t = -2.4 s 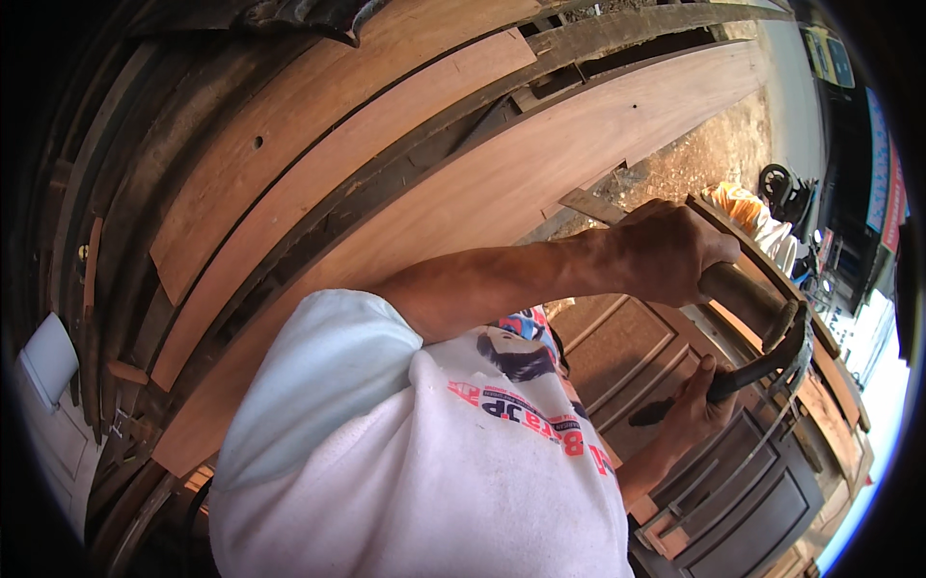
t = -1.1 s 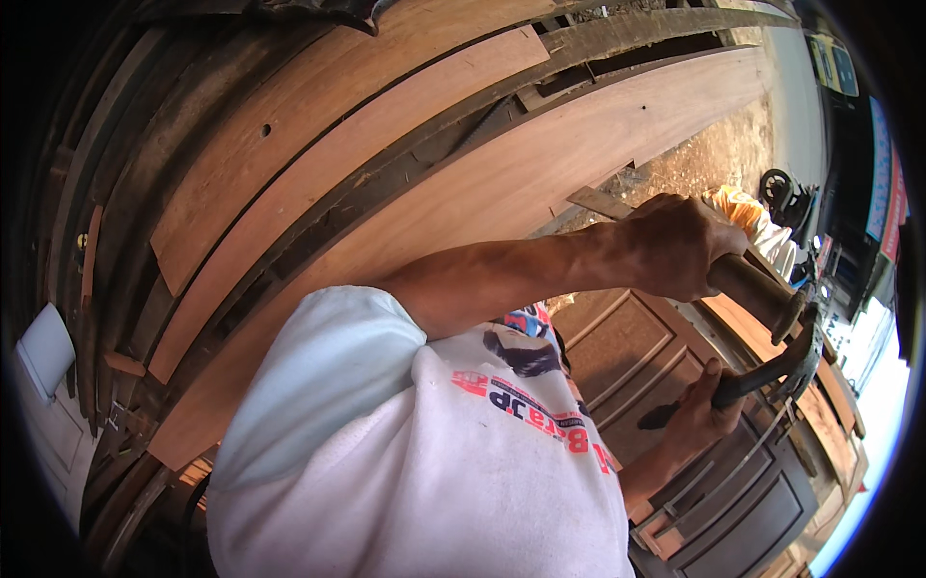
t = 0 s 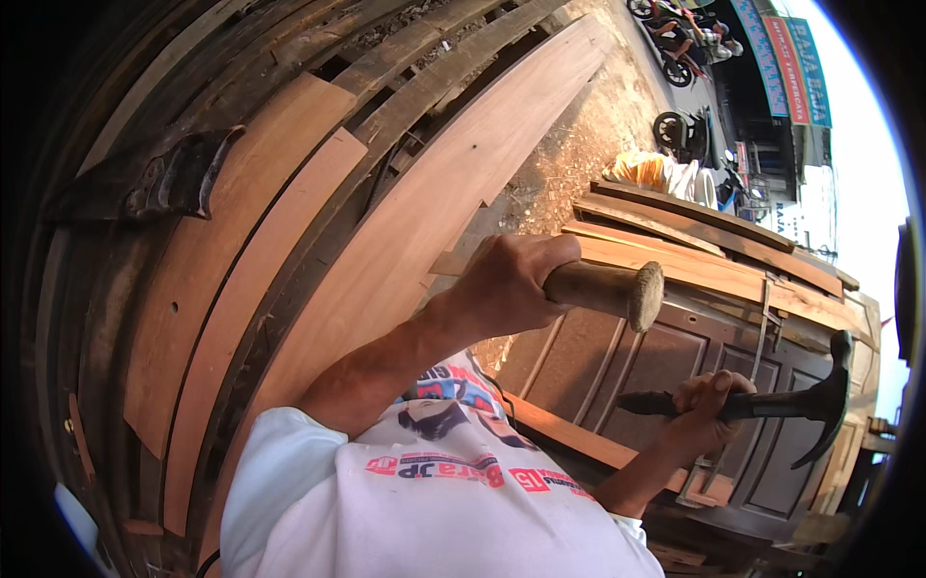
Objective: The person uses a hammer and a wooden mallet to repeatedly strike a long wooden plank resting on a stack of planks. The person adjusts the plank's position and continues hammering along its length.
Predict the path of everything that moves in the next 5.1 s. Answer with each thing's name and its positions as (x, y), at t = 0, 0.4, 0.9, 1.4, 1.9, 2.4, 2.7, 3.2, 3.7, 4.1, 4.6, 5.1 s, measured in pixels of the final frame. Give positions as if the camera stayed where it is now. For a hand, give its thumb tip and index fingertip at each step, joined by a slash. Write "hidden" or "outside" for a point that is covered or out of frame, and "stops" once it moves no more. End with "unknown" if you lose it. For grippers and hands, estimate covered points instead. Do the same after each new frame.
wooden-handled chisel: (567, 283) (566, 255) (587, 292) (592, 287) (587, 291) (581, 301) (578, 301) (561, 304) (437, 239) (551, 236) (542, 164) (528, 144)
black claw hammer: (760, 405) (652, 353) (649, 355) (646, 351) (705, 367) (688, 385) (731, 451) (651, 370) (572, 289) (572, 276) (579, 276) (575, 283)
left hand: (575, 295)/(562, 276) (578, 270)/(568, 251) (586, 296)/(575, 275) (584, 293)/(579, 275) (583, 301)/(573, 281) (581, 311)/(570, 288) (578, 310)/(567, 289) (567, 312)/(554, 291) (497, 252)/(472, 244) (598, 228)/(564, 216) (574, 156)/(551, 154) (560, 137)/(536, 141)
right hand: (706, 370)/(702, 378) (613, 359)/(626, 366) (616, 348)/(619, 363) (613, 345)/(620, 360) (669, 355)/(669, 366) (660, 372)/(662, 390) (695, 404)/(687, 414) (622, 362)/(626, 372) (550, 295)/(552, 305) (556, 281)/(561, 293) (568, 280)/(572, 290) (563, 285)/(567, 297)

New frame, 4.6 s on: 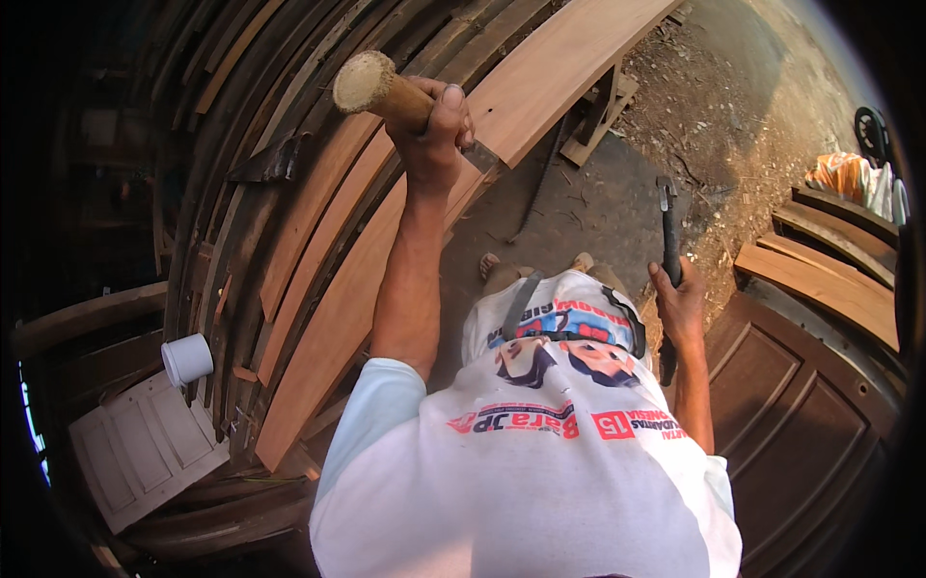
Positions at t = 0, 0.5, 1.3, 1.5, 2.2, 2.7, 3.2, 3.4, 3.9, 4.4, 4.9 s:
wooden-handled chisel: (414, 111) (411, 101) (467, 92) (491, 92) (499, 94) (495, 93) (503, 89) (495, 94) (484, 92) (497, 100) (482, 81)
black claw hammer: (671, 263) (668, 272) (754, 90) (560, 77) (804, 68) (654, 29) (597, 77) (660, 75) (544, 67) (560, 83) (704, 210)
left hand: (455, 90)/(447, 98) (444, 81)/(442, 92) (510, 94)/(492, 99) (529, 101)/(511, 89) (538, 107)/(521, 79) (535, 104)/(517, 82) (542, 109)/(525, 83) (535, 106)/(519, 89) (524, 99)/(509, 86) (535, 109)/(519, 88) (520, 98)/(501, 104)
right hand: (653, 265)/(662, 281) (650, 272)/(658, 291) (680, 115)/(681, 105) (592, 125)/(616, 103) outside (628, 76)/(649, 63) (606, 136)/(628, 123) (650, 135)/(673, 126) (606, 97)/(629, 87) (606, 133)/(627, 121) (677, 230)/(692, 242)

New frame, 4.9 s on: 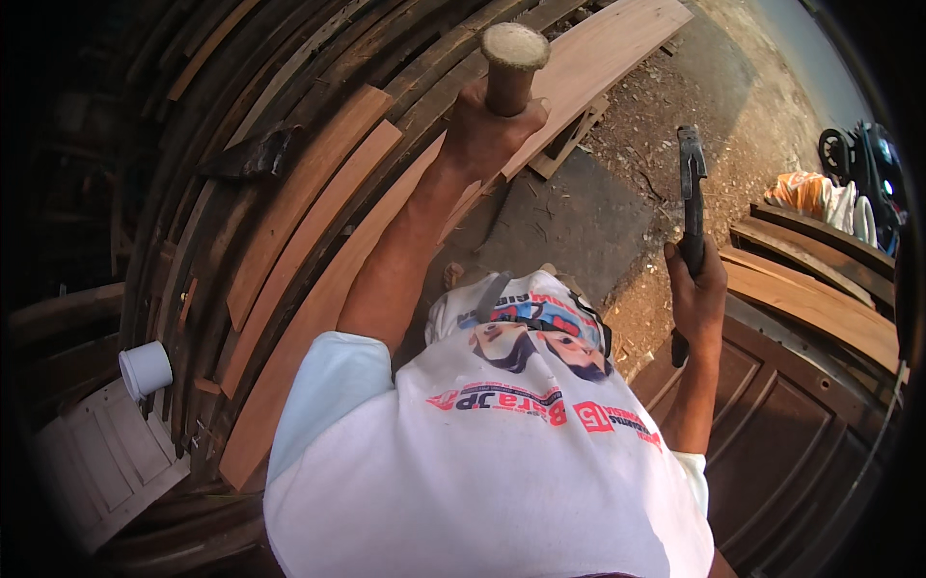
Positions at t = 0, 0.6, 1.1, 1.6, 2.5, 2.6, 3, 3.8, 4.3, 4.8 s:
wooden-handled chisel: (506, 92) (412, 155) (431, 136) (433, 125) (474, 122) (484, 114) (472, 115) (505, 120) (470, 114) (466, 121)
black claw hammer: (693, 231) (673, 223) (646, 231) (623, 228) (670, 54) (831, 120) (625, 30) (648, 187) hidden hidden
left hand: (541, 115)/(521, 118) (461, 143)/(442, 150) (479, 131)/(462, 137) (480, 119)/(467, 128) (509, 133)/(489, 126) (515, 128)/(494, 125) (505, 132)/(485, 117) (525, 138)/(508, 122) (510, 124)/(488, 123) (496, 127)/(480, 124)
right hand: (668, 248)/(680, 258) (648, 240)/(658, 254) (625, 248)/(637, 254) (606, 249)/(623, 252) (649, 110)/(659, 95) (784, 32)/(766, 38) (607, 77)/(633, 72) (635, 217)/(654, 221) (616, 300)/(624, 304) (612, 307)/(620, 311)

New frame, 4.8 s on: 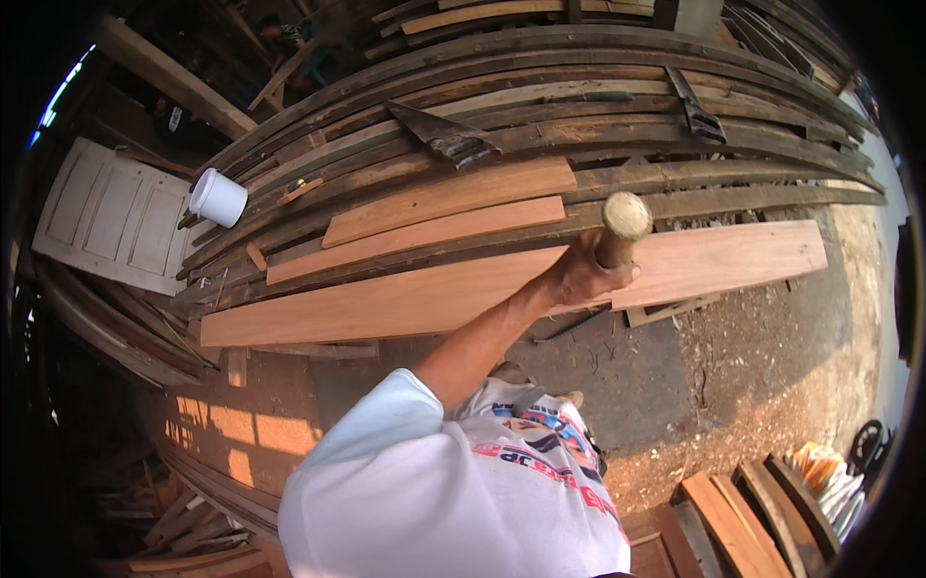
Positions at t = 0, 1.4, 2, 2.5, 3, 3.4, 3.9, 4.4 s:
wooden-handled chisel: (615, 249) (581, 234) (603, 256) (606, 250) (616, 253) (630, 269) (429, 215) (493, 241)
black claw hammer: hidden (631, 434) (706, 285) (715, 257) (691, 298) (684, 394) (676, 432) (649, 429)
left hand: (632, 269)/(623, 258) (611, 261)/(594, 259) (618, 285)/(616, 258) (625, 282)/(622, 259) (625, 289)/(626, 258) (639, 305)/(639, 285) (451, 202)/(446, 215) (529, 250)/(515, 255)
right hand: (607, 458)/(610, 465) (620, 437)/(626, 441) (691, 342)/(714, 322) (709, 317)/(732, 314) (663, 345)/(683, 354) (654, 404)/(667, 415) (656, 429)/(658, 438) (629, 430)/(634, 441)

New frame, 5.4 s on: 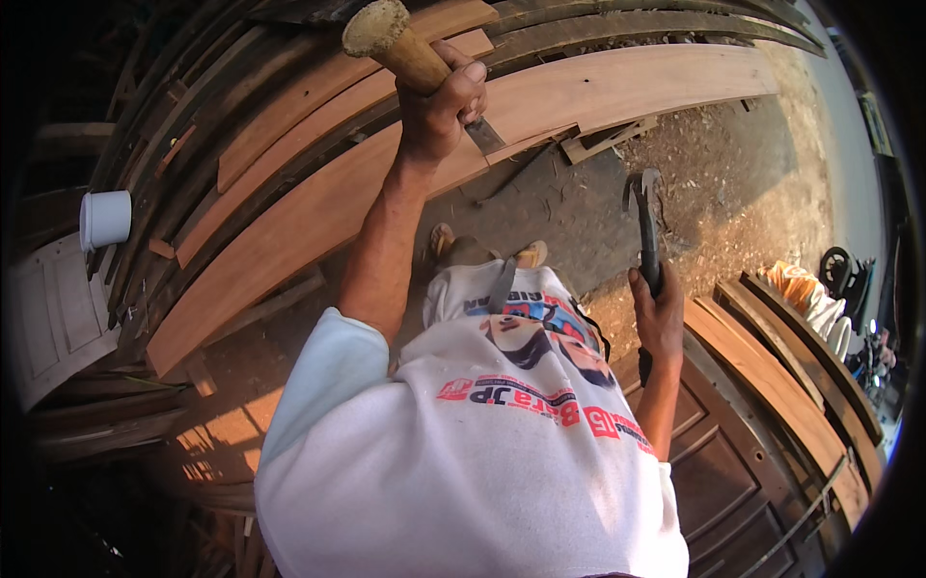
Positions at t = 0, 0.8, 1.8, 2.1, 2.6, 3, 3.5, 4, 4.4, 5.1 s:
wooden-handled chisel: (428, 75) (533, 65) (529, 73) (526, 66) (529, 73) (527, 77) (538, 143) (465, 100) (478, 48) (493, 58)
black claw hammer: (648, 257) (749, 157) (838, 264) (599, 117) (597, 122) (802, 179) (640, 211) (655, 302) (644, 314) (620, 322)
left hand: (481, 70)/(469, 83) (574, 96)/(554, 81) (569, 102)/(548, 85) (568, 98)/(549, 80) (567, 104)/(550, 80) (561, 105)/(545, 83) (564, 163)/(563, 131) (526, 96)/(499, 109) (546, 59)/(521, 63) (550, 66)/(525, 85)
right hand: (633, 270)/(646, 276) (692, 190)/(720, 188) (795, 153)/(782, 171) (607, 192)/(641, 197) (608, 200)/(635, 200) (673, 169)/(699, 171) (610, 258)/(633, 265) (626, 317)/(635, 326) (621, 320)/(626, 331) (597, 327)/(606, 338)

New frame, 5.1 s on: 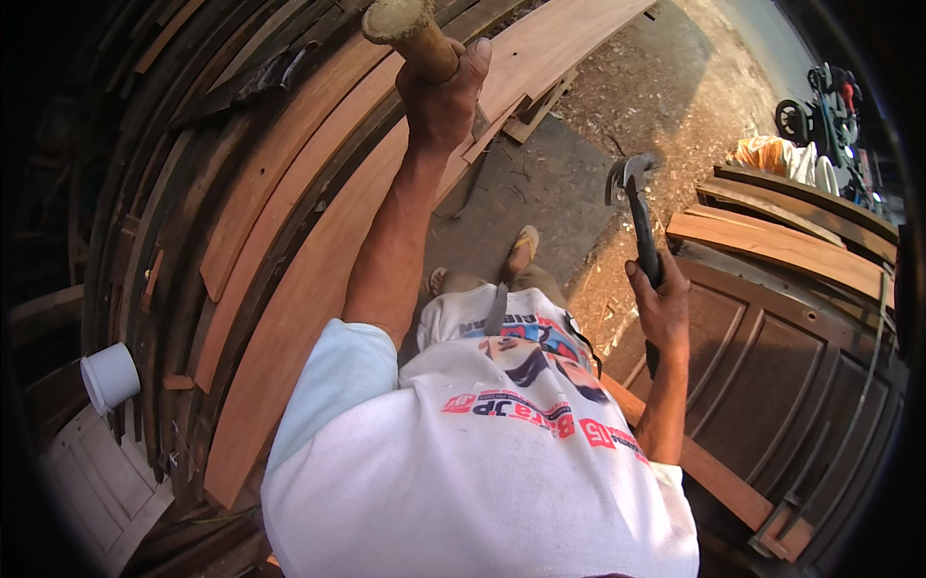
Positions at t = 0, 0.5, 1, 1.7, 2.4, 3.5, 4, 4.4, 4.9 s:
wooden-handled chisel: (434, 61) (440, 61) (488, 69) (492, 71) (507, 102) (598, 239) (514, 144) (457, 64) (449, 77)
black claw hammer: (645, 249) (637, 248) (640, 200) (867, 143) (579, 144) (664, 243) (629, 264) (630, 239) (627, 232)
left hand: (488, 47)/(472, 73) (490, 50)/(475, 72) (534, 70)/(511, 65) (534, 70)/(516, 52) (539, 101)/(527, 84) (606, 238)/(602, 230) (565, 148)/(543, 143) (502, 48)/(487, 55) (502, 67)/(488, 69)
right hand: (629, 263)/(640, 269) (623, 269)/(635, 275) (626, 234)/(641, 228) (756, 115)/(751, 114) (607, 198)/(627, 186) (646, 258)/(651, 265) (618, 278)/(621, 282) (620, 255)/(624, 255) (619, 245)/(622, 249)

